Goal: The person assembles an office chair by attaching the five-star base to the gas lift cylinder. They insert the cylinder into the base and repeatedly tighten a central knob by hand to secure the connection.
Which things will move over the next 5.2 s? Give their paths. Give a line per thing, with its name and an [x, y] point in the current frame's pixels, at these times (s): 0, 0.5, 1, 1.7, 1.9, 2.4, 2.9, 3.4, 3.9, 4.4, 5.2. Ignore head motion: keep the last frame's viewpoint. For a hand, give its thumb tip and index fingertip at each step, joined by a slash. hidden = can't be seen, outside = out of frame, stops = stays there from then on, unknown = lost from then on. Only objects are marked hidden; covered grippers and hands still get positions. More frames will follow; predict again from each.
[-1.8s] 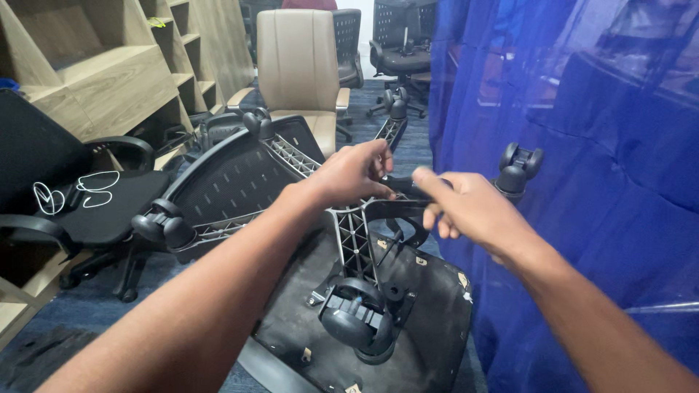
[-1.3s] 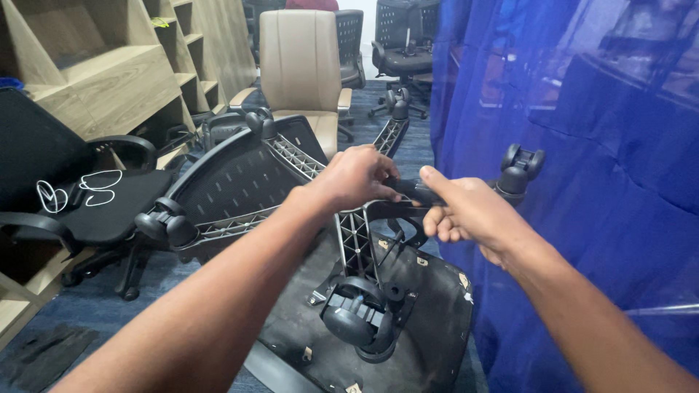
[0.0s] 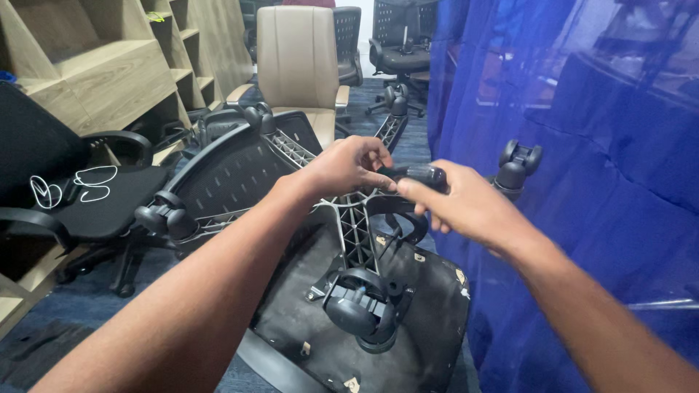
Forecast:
black-handled screwdriver: [419, 176] [410, 185] [407, 185] [423, 183] [420, 174] [414, 175] [416, 176] [402, 176] [404, 174] [409, 175] [414, 173]
left hand: [393, 192]/[385, 168] [394, 199]/[387, 174] [398, 197]/[388, 167] [392, 196]/[385, 174] [393, 190]/[389, 169] [387, 190]/[387, 170] [380, 187]/[376, 174] [384, 192]/[371, 178] [382, 184]/[379, 165] [395, 189]/[384, 162] [387, 189]/[385, 169]
right hand: [403, 185]/[409, 193] [420, 164]/[413, 198] [414, 166]/[403, 197] [413, 184]/[418, 194] [420, 188]/[423, 177] [398, 187]/[406, 159] [409, 191]/[418, 165] [411, 170]/[419, 202] [415, 161]/[421, 199] [418, 156]/[410, 184] [410, 188]/[418, 172]

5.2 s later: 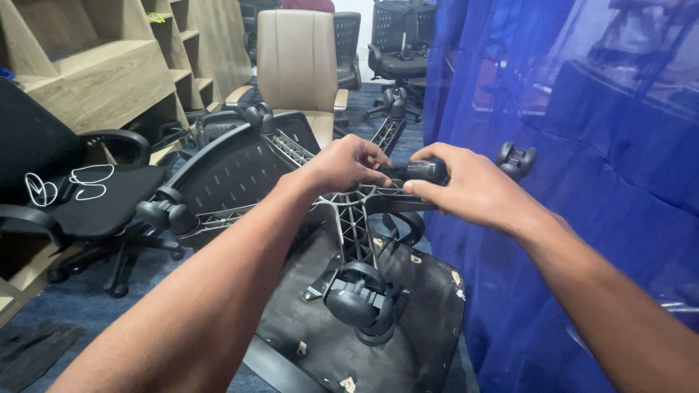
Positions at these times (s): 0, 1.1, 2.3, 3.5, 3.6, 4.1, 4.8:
right hand: [414, 185]/[422, 171] [417, 179]/[417, 199] [418, 175]/[425, 204] [422, 168]/[411, 189] [413, 185]/[415, 176] [418, 161]/[413, 188] [414, 174]/[412, 184]

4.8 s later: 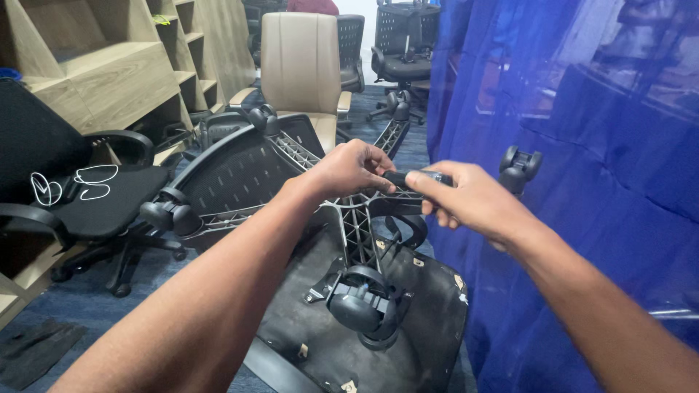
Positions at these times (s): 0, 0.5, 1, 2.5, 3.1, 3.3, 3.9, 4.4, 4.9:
black-handled screwdriver: [406, 178] [411, 186] [414, 182] [453, 174] [443, 201] [439, 200] [415, 197] [401, 196] [407, 187]
five-star chair base with casters: [352, 199] [352, 202] [354, 200] [352, 187] [348, 185] [346, 185] [350, 200] [333, 205] [344, 199]
left hand: [393, 194]/[390, 175] [393, 195]/[390, 174] [395, 192]/[389, 171] [338, 239]/[337, 196] [304, 214]/[326, 191] [300, 205]/[325, 188] [372, 225]/[367, 210] [383, 223]/[380, 195] [389, 222]/[374, 197]
right hand: [414, 178]/[412, 188] [422, 170]/[412, 200] [426, 162]/[411, 195] [456, 185]/[469, 188] [433, 214]/[434, 215] [429, 212]/[432, 212] [408, 214]/[419, 206] [397, 206]/[412, 177] [403, 193]/[432, 215]

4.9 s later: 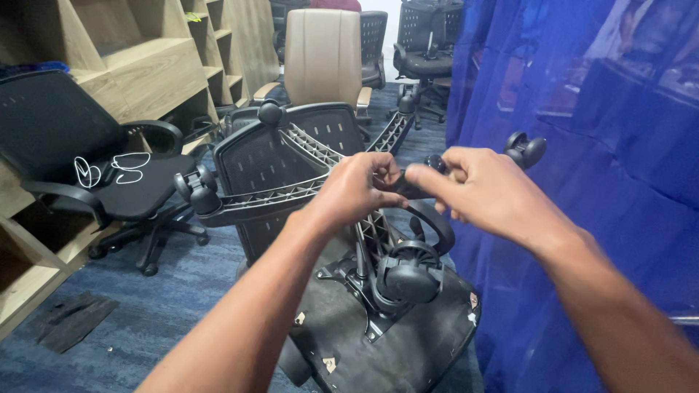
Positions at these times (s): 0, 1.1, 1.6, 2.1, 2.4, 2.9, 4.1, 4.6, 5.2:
black-handled screwdriver: [421, 172] [409, 158] [397, 166] [392, 165] [387, 169] [379, 159] [365, 180] [365, 184] [358, 174]
left hand: [403, 206]/[389, 183] [397, 188]/[386, 169] [406, 193]/[389, 159] [400, 198]/[381, 162] [387, 193]/[374, 155] [379, 186]/[375, 156] [369, 178]/[382, 150] [362, 177]/[376, 162] [359, 176]/[365, 157]
right hand: [416, 176]/[444, 199] [400, 173]/[421, 164] [397, 159]/[423, 167] [388, 171]/[408, 165] [394, 194]/[378, 161] [397, 179]/[397, 158] [359, 214]/[344, 197] [358, 216]/[361, 196] [353, 205]/[344, 186]

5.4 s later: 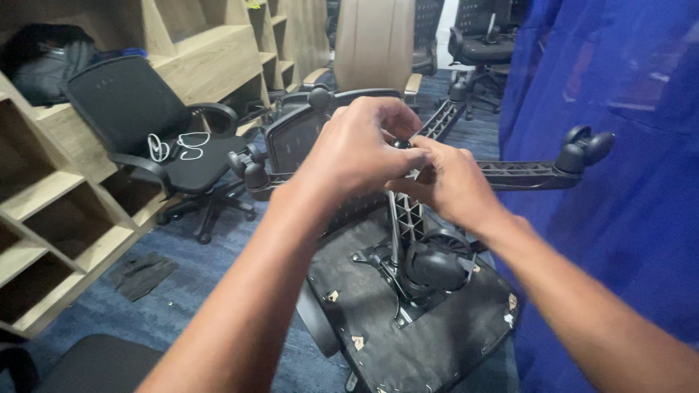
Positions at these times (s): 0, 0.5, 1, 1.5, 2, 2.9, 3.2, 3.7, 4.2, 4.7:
black-handled screwdriver: [402, 148] [401, 148] [400, 147] [419, 166] [420, 156] [394, 151] [398, 164] [394, 160] [390, 156] [393, 149]
five-star chair base with casters: [402, 175] [387, 177] [363, 171] [375, 178] [412, 176] [398, 173] stops
left hand: [418, 153]/[410, 129] [429, 147]/[417, 123] [400, 156]/[404, 129] [398, 169]/[408, 158] [410, 151]/[433, 144] [392, 147]/[399, 137] [400, 137]/[374, 124] [406, 137]/[377, 124] [401, 138]/[374, 124] [390, 155]/[408, 134]
right hand: [393, 186]/[410, 167] [404, 188]/[407, 173] [383, 193]/[379, 185] [408, 199]/[404, 196] [416, 190]/[402, 181] [384, 191]/[378, 175] [382, 187]/[388, 173] [385, 171]/[401, 157] [377, 183]/[377, 156] [401, 184]/[387, 167]

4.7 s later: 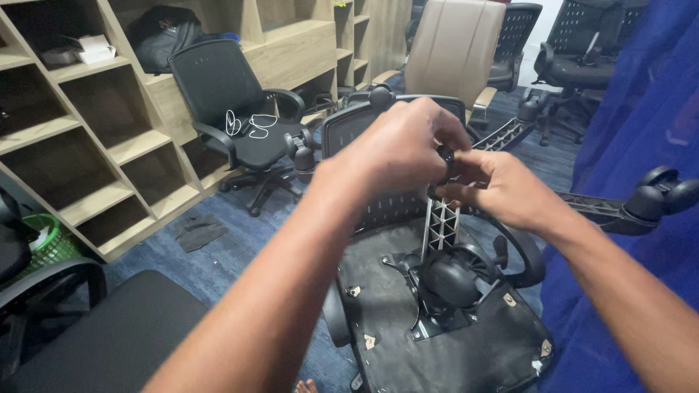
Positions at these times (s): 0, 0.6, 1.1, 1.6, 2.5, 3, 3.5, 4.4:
black-handled screwdriver: [443, 160] [442, 152] [440, 150] [444, 147] [449, 166] [449, 175] [447, 150] [447, 163]
left hand: [437, 164]/[461, 147] [461, 152]/[452, 128] [459, 155]/[439, 127] [461, 150]/[440, 131] [452, 164]/[471, 148] [451, 167]/[467, 158] [448, 152]/[443, 131] [443, 164]/[455, 145]
right hand: [446, 197]/[436, 178] [435, 193]/[432, 179] [434, 196]/[436, 175] [435, 193]/[437, 173] [437, 202]/[432, 185] [425, 204]/[442, 183] [436, 190]/[441, 169] [444, 205]/[433, 178]

